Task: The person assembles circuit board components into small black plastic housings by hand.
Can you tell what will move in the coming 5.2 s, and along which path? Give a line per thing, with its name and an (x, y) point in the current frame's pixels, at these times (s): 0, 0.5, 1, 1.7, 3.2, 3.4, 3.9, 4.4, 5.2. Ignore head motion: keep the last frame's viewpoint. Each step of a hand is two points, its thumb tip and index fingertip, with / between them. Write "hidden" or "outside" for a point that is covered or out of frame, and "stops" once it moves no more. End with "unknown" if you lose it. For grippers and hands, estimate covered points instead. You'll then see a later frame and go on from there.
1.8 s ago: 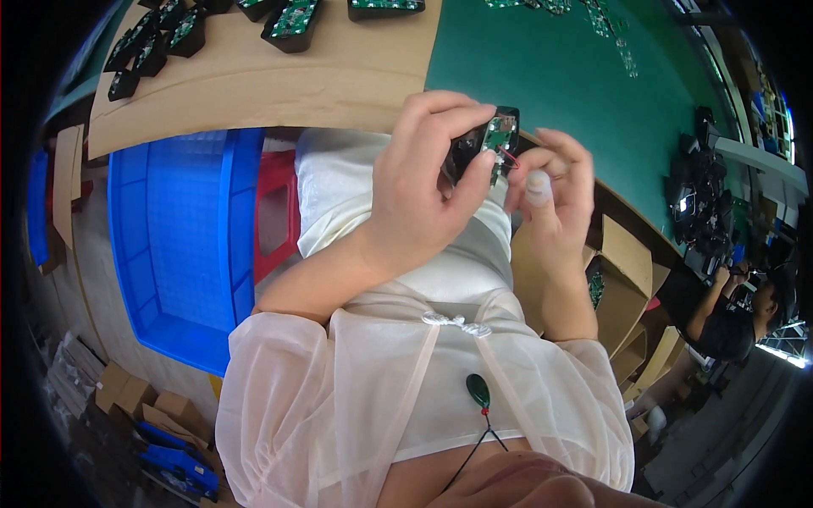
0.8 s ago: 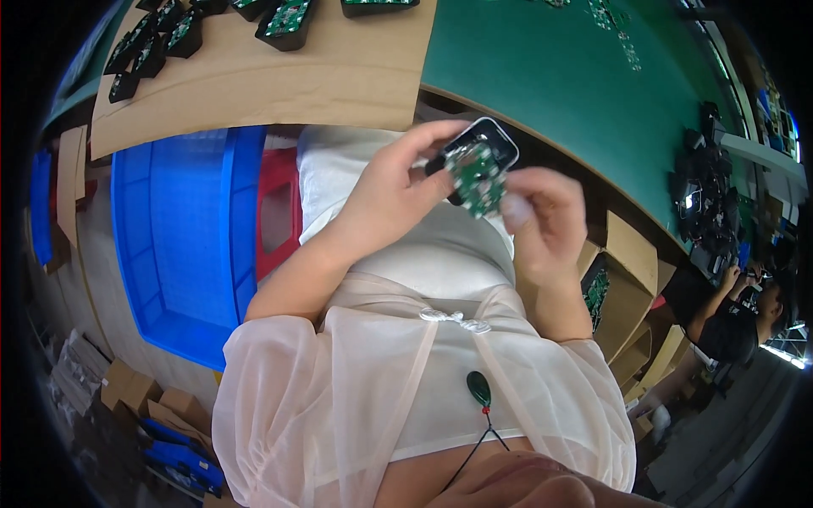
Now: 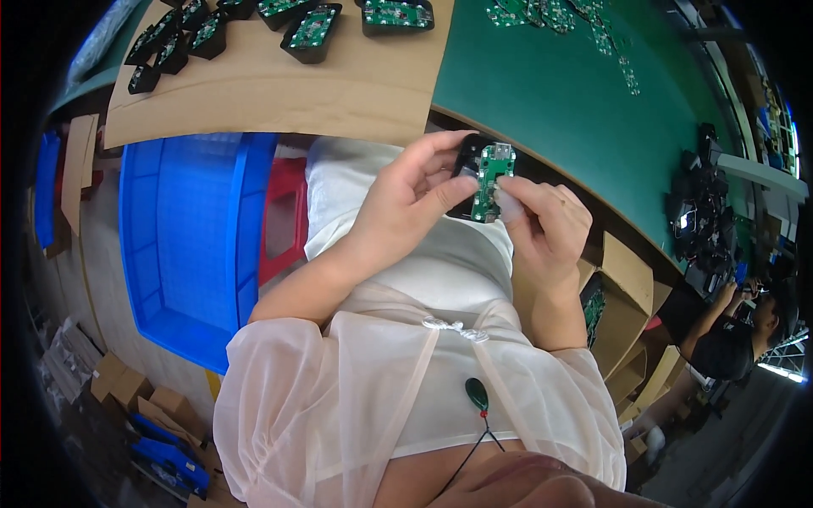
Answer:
black plastic housing: (478, 175) (462, 154) (438, 111) (438, 124) hidden hidden hidden hidden hidden
green circuit board: (493, 180) (465, 157) (438, 115) (439, 123) hidden hidden hidden hidden hidden
pile of black plastic housings: (699, 210) (699, 210) (699, 210) (699, 210) (706, 211) (705, 210) (713, 213) (720, 206) (696, 189)
left hand: (474, 181)/(473, 134) (464, 171)/(452, 124) (426, 117)/(414, 78) (432, 135)/(415, 91) unknown
right hand: (503, 195)/(510, 182) (477, 179)/(473, 161) (452, 140)/(447, 120) (453, 146)/(449, 121) (701, 182)/(703, 185) (701, 178)/(702, 180) (680, 218)/(685, 213) (724, 269)/(724, 263) (707, 215)/(710, 223)

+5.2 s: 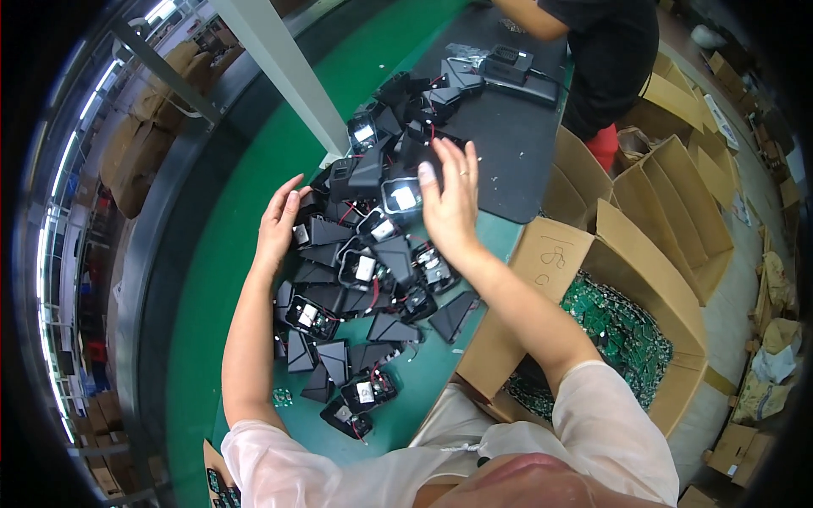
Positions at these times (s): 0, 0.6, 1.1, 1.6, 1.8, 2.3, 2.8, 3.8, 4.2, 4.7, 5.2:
pile of black plastic housings: (375, 254) (377, 265) (374, 258) (383, 265) (409, 236) (377, 255) (356, 284) (362, 274) stops
black plastic housing: (346, 418) (346, 418) (346, 418) (346, 418) (346, 418) (346, 418) (346, 418) (307, 405) (341, 497) outside outside
left hand: (296, 188)/(302, 176) (305, 198)/(311, 192) (296, 194)/(304, 185) (294, 207)/(291, 194) (331, 275)/(322, 240) (455, 375)/(457, 352) (399, 410)/(411, 397) (367, 506)/(365, 506) (367, 503)/outside outside outside
right hand: (423, 167)/(439, 142) (397, 84)/(394, 66) (396, 132)/(394, 124) (464, 87)/(455, 93) (451, 93)/(444, 94) (536, 135)/(523, 121) (437, 273)/(433, 248) (318, 422)/(307, 422) outside/(321, 502) (280, 483)/(263, 478) (282, 445)/(274, 435)

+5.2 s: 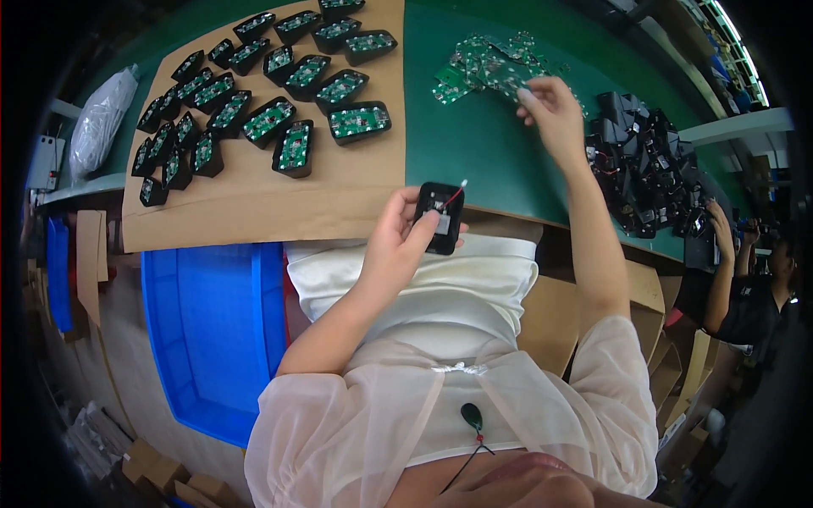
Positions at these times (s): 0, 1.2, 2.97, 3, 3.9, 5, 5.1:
black plastic housing: (438, 217) (472, 218) (471, 216) (470, 215) (459, 228) (455, 234) (452, 231)
green circuit board: (511, 86) (512, 204) (515, 206) (515, 208) (473, 239) (465, 252) (461, 246)
left hand: (438, 211)/(440, 196) (472, 217)/(468, 198) (472, 215)/(468, 197) (471, 213)/(467, 195) (472, 233)/(472, 197) (462, 243)/(468, 228) (457, 242)/(463, 224)
right hand: (518, 98)/(519, 88) (539, 221)/(537, 215) (543, 213)/(535, 215) (543, 215)/(536, 217) (503, 235)/(506, 230) (482, 241)/(489, 232) (480, 241)/(487, 235)

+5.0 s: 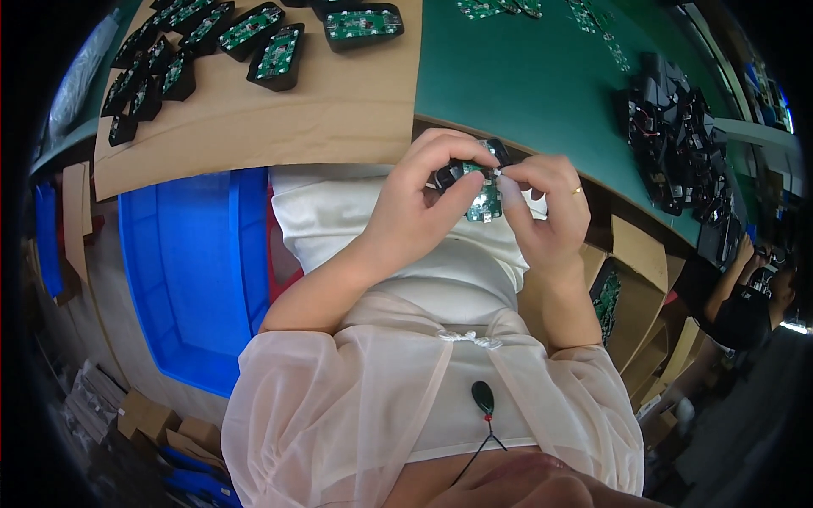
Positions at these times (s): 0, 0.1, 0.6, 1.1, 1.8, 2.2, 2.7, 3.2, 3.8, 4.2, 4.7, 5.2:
black plastic housing: (470, 168) (466, 163) (452, 153) (434, 142) (396, 121) (396, 124) (406, 128) (423, 132) (436, 166) (422, 157) (417, 152) (418, 143)
green circuit board: (481, 190) (477, 183) (461, 165) (441, 151) (408, 122) (409, 114) (423, 124) (428, 125) (427, 194) (441, 154) (431, 145) (421, 140)
left hand: (479, 180)/(488, 162) (473, 177)/(483, 156) (456, 170)/(463, 149) (435, 160)/(435, 140) (392, 124)/(387, 82) (397, 121)/(391, 78) (407, 130)/(403, 86) (413, 140)/(402, 94) (426, 168)/(428, 133) (409, 165)/(414, 116) (410, 163)/(405, 114) (406, 160)/(397, 107)
right hand: (502, 181)/(513, 171) (499, 180)/(511, 174) (485, 174)/(492, 164) (460, 159)/(462, 144) (445, 146)/(420, 113) (445, 149)/(424, 126) (437, 137)/(445, 86) (436, 135)/(450, 90) (444, 211)/(436, 190) (450, 168)/(454, 148) (441, 162)/(439, 146) (438, 157)/(426, 144)

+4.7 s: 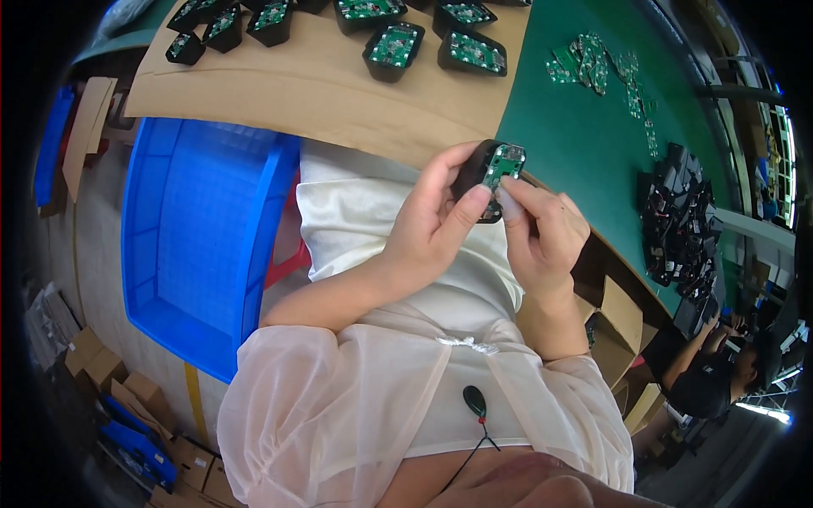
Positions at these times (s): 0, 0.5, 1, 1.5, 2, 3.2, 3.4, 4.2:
black plastic housing: (485, 180) (489, 173) (457, 152) (221, 28) (152, 56) hidden hidden hidden
green circuit board: (500, 179) (494, 172) (466, 149) (220, 26) (151, 52) hidden hidden hidden
black plastic housing: hidden hidden hidden hidden hidden (536, 195) (518, 176) (504, 176)
left hand: (487, 190)/(486, 144) (485, 186)/(482, 136) (449, 159)/(440, 122) (205, 27)/(198, 23) (137, 43)/(140, 59) (534, 187)/(545, 170) (512, 168)/(519, 143) (496, 173)/(505, 140)
right hand: (502, 195)/(510, 183) (498, 190)/(501, 177) (452, 176)/(481, 111) (474, 141)/(500, 71) (639, 142)/(645, 132) (567, 206)/(580, 196) (513, 245)/(520, 226) (632, 116)/(642, 107)

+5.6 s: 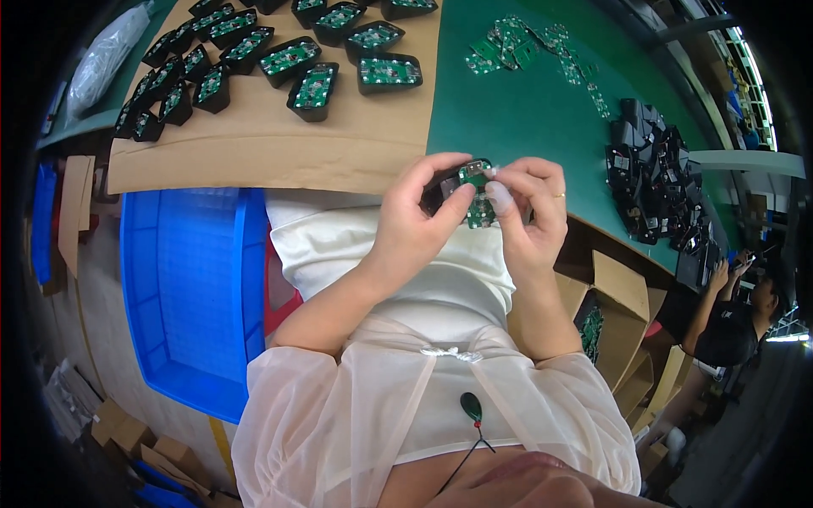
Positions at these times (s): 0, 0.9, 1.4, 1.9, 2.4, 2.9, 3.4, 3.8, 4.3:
black plastic housing: (455, 189) (459, 202) (454, 203) (451, 203) (454, 199) (451, 197) (451, 196) (464, 195) (449, 205)
green circuit board: (479, 194) (483, 215) (473, 208) (470, 194) (467, 189) (470, 190) (467, 199) (472, 192) (459, 224)
left hand: (466, 188)/(466, 154) (474, 204)/(474, 193) (460, 201)/(460, 165) (458, 199)/(461, 165) (462, 199)/(459, 169) (461, 194)/(455, 165) (460, 198)/(455, 166) (465, 198)/(463, 165) (443, 221)/(443, 176)
right hand: (494, 186)/(506, 168) (492, 202)/(498, 190) (493, 221)/(497, 213) (491, 222)/(490, 212) (485, 223)/(483, 212) (490, 217)/(486, 204) (490, 228)/(508, 169) (480, 203)/(491, 177) (489, 228)/(501, 189)

